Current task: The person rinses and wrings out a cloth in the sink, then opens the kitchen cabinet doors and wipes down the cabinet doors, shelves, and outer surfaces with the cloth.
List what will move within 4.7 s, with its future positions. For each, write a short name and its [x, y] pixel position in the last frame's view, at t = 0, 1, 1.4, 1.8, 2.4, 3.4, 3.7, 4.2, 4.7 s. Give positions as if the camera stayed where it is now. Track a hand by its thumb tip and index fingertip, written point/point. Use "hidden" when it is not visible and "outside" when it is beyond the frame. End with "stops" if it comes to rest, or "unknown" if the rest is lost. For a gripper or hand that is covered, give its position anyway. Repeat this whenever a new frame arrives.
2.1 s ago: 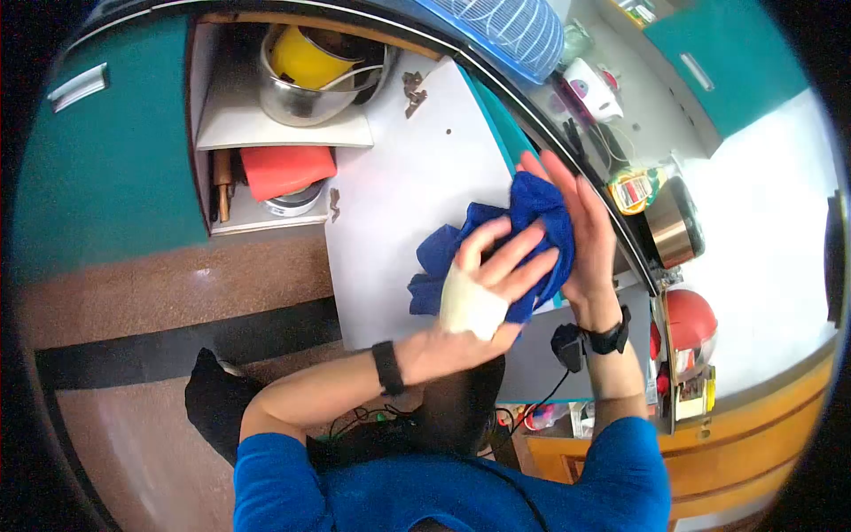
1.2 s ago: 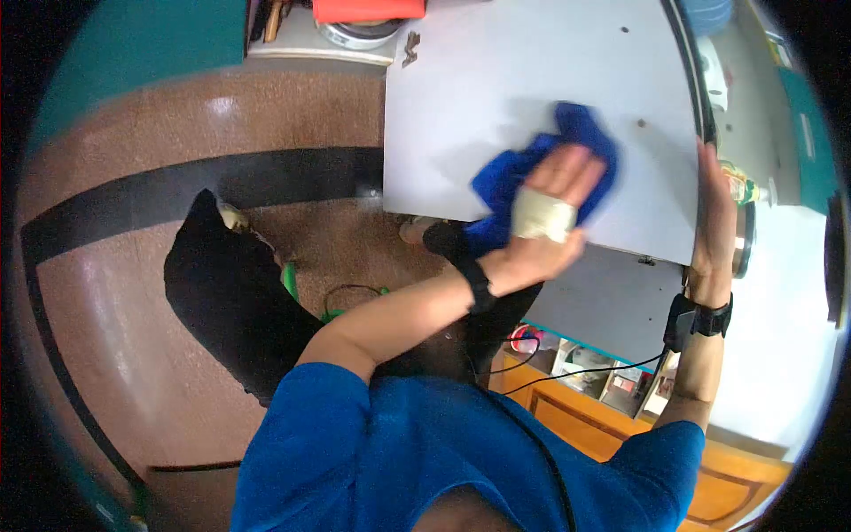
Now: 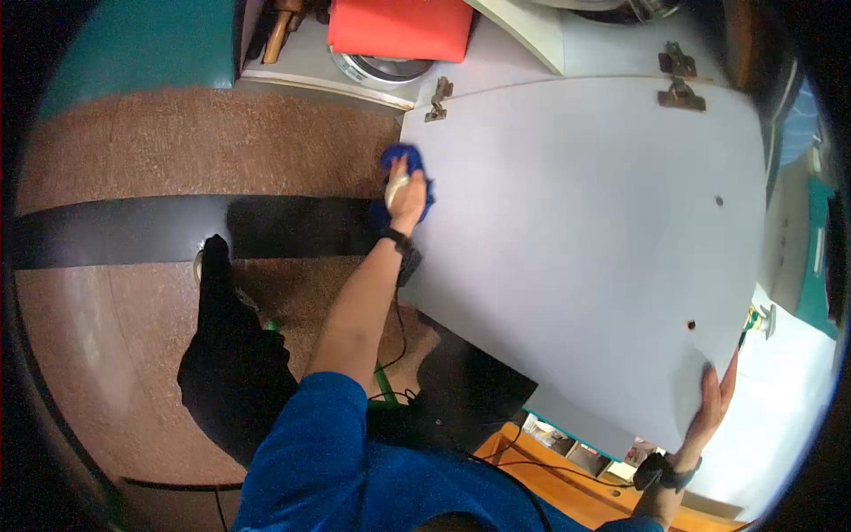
blue cloth: [403, 176] [408, 164] [378, 111] [325, 107] [234, 113] [365, 128] [341, 118] [236, 134] [281, 148]
teal cabinet door with white inner face: [585, 246] [581, 234] [574, 238] [573, 237] [561, 234] [563, 239] [558, 233] [571, 215] [576, 217]
left hand: [422, 166]/[408, 147] [422, 161]/[412, 143] [407, 117]/[418, 99] [355, 109]/[363, 97] [271, 96]/[247, 70] [411, 121]/[416, 102] [379, 112]/[387, 94] [269, 109]/[257, 103] [299, 119]/[282, 108]
right hand: [711, 370]/[726, 338] [711, 379]/[722, 357] [691, 417]/[719, 389] [705, 400]/[714, 377] [676, 421]/[717, 390] [669, 442]/[700, 409] [675, 419]/[702, 390] [701, 367]/[722, 332] [430, 258]/[417, 218]

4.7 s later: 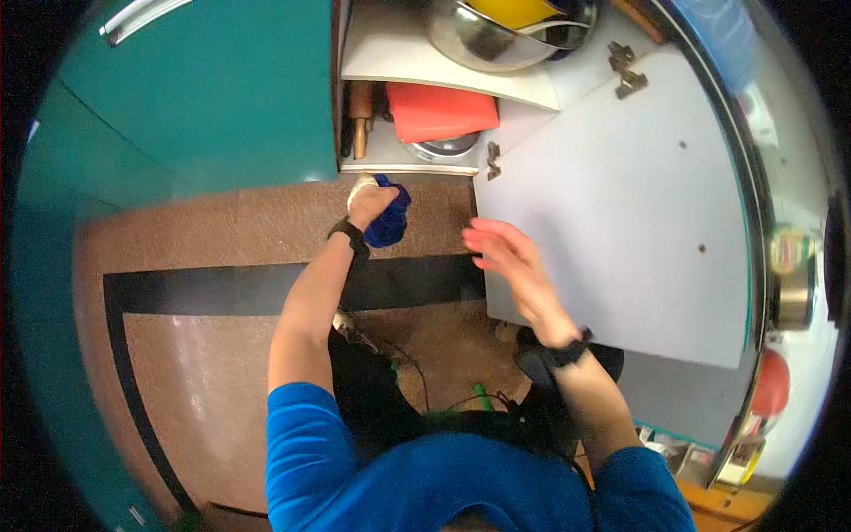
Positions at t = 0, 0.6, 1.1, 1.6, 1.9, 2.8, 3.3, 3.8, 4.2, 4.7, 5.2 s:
blue cloth: [387, 213] [380, 143] [404, 195] [437, 198] [449, 201] [444, 200] [487, 286] [484, 317] [387, 39] [362, 34] [369, 59]
left hand: [396, 190]/[381, 186] [404, 156]/[397, 133] [412, 210]/[413, 190] [444, 216]/[445, 196] [438, 233]/[434, 223] [454, 205]/[456, 190] [489, 267]/[466, 243] [447, 284]/[439, 268] [417, 257]/[419, 240] [387, 237]/[390, 219] [389, 230]/[392, 213]
right hand: [486, 239]/[477, 222] [455, 153]/[453, 158] [452, 148]/[459, 154] [441, 155]/[454, 145] [431, 156]/[450, 146] [477, 218]/[479, 203] [523, 266]/[477, 263] [500, 288]/[495, 276] [389, 26]/outside outside [359, 26]/[367, 10]

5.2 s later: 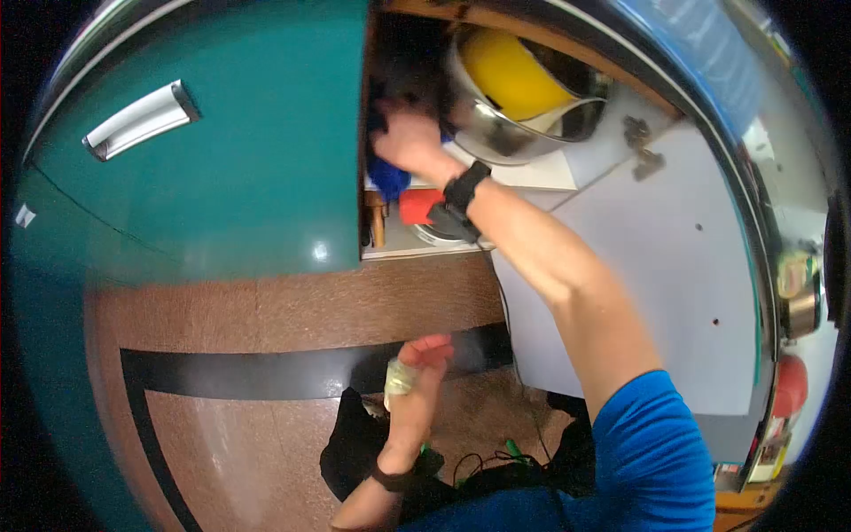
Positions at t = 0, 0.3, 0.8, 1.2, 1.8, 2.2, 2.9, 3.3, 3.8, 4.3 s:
blue cloth: [390, 162] [427, 196] [563, 198] [571, 166] [578, 181] [545, 169] [549, 200] [551, 218] [508, 287] [563, 396]
steel bowl holding a yellow pot: [525, 93] [525, 93] [516, 103] [502, 100] [491, 93] [489, 90] [482, 99] [486, 97] [494, 88] [498, 135]
left hand: [441, 357]/[440, 339] [463, 320]/[462, 302] [516, 101]/[509, 114] [473, 95]/[470, 106] [598, 124]/[618, 104] [597, 133]/[614, 105] [583, 138]/[597, 110] [586, 127]/[589, 108] [588, 136]/[599, 118] [584, 312]/[583, 263]
right hand: [376, 127]/[381, 105] [449, 204]/[441, 173] [577, 179]/[576, 169] [563, 180]/[575, 162] [543, 169]/[546, 155] [535, 109]/[542, 92] [526, 98]/[531, 84] [530, 165]/[537, 147] [519, 254]/[503, 238] [607, 357]/[563, 357]

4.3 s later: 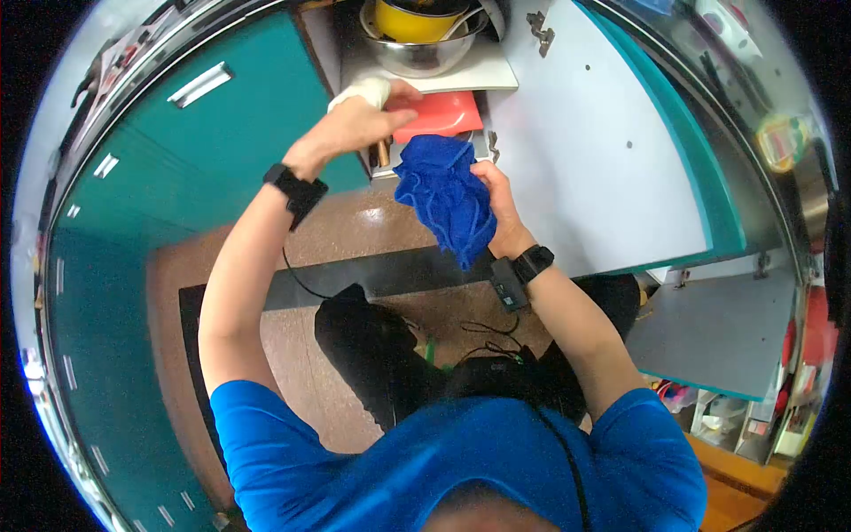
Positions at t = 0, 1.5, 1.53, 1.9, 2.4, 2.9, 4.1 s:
blue cloth: [444, 196] [610, 345] [606, 344] [539, 349] [525, 313] [529, 279] [325, 34]
teal cabinet door with white inner face: [592, 153] [597, 172] [596, 169] [548, 162] [431, 99] [438, 76] [438, 76]
left hand: [414, 111]/[419, 89] [571, 292]/[565, 265] [572, 292]/[566, 263] [512, 276]/[502, 251] [358, 135]/[333, 128] [392, 138]/[382, 130] [352, 27]/[297, 19]
right hand: [473, 159]/[436, 162] [638, 311]/[622, 282] [634, 310]/[619, 280] [543, 321]/[523, 283] [537, 284]/[525, 264] [557, 229]/[530, 230] [530, 233]/[522, 231]

